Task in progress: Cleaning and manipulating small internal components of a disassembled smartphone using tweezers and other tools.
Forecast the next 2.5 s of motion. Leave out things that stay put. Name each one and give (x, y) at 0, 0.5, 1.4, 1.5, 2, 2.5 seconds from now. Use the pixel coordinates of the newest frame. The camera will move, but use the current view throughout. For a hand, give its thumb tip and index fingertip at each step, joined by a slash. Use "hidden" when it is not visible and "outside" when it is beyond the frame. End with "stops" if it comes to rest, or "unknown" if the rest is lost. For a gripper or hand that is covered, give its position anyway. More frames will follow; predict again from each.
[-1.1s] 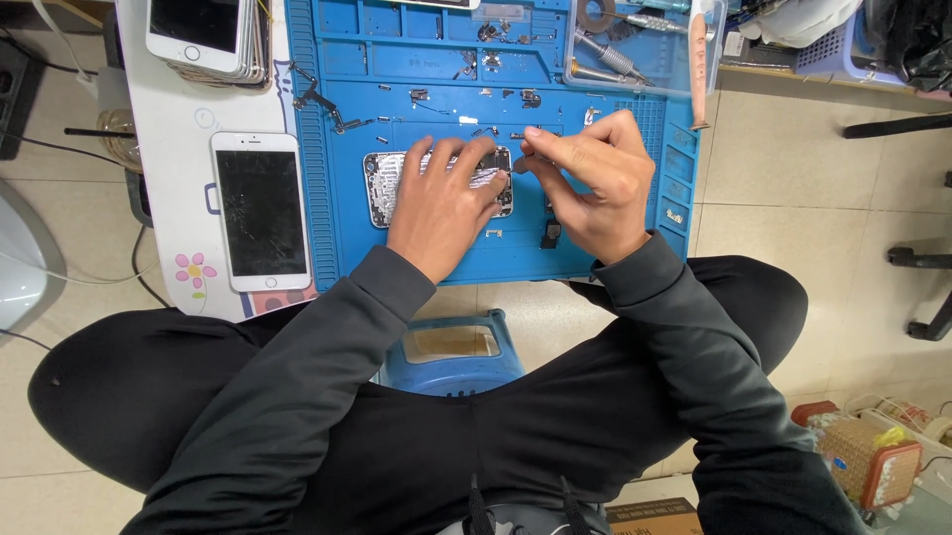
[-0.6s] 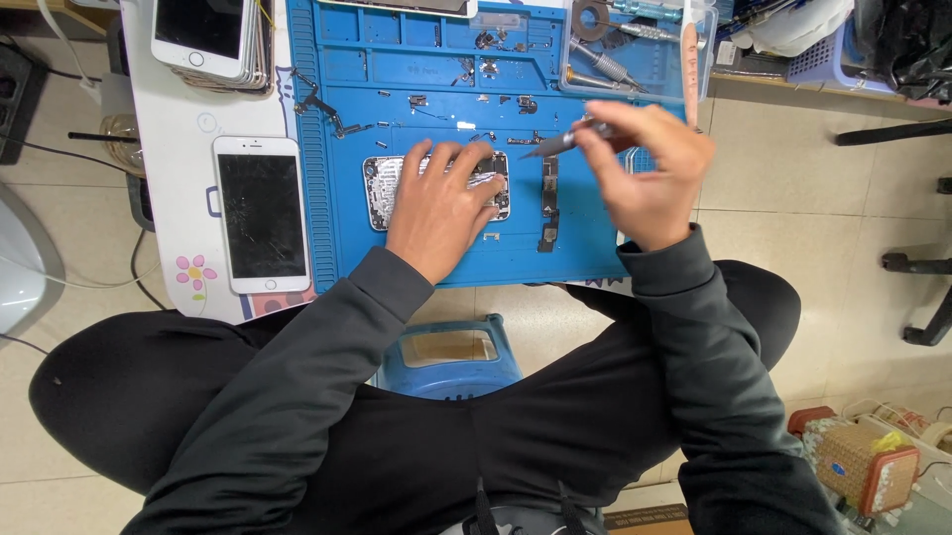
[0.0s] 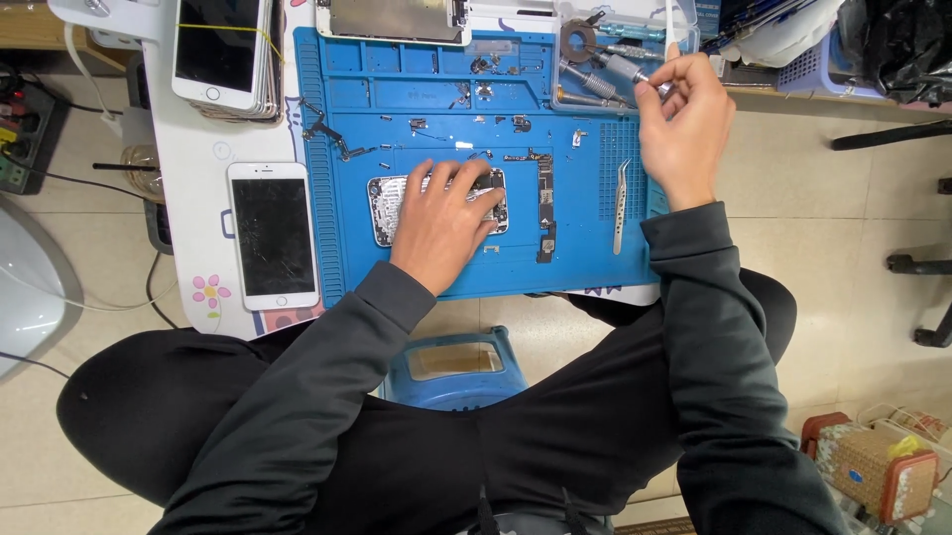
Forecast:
right hand: (643, 83)/(655, 90) (652, 75)/(647, 73) (518, 196)/(514, 200) (521, 196)/(517, 202) (517, 198)/(510, 203) (513, 200)/(511, 205)

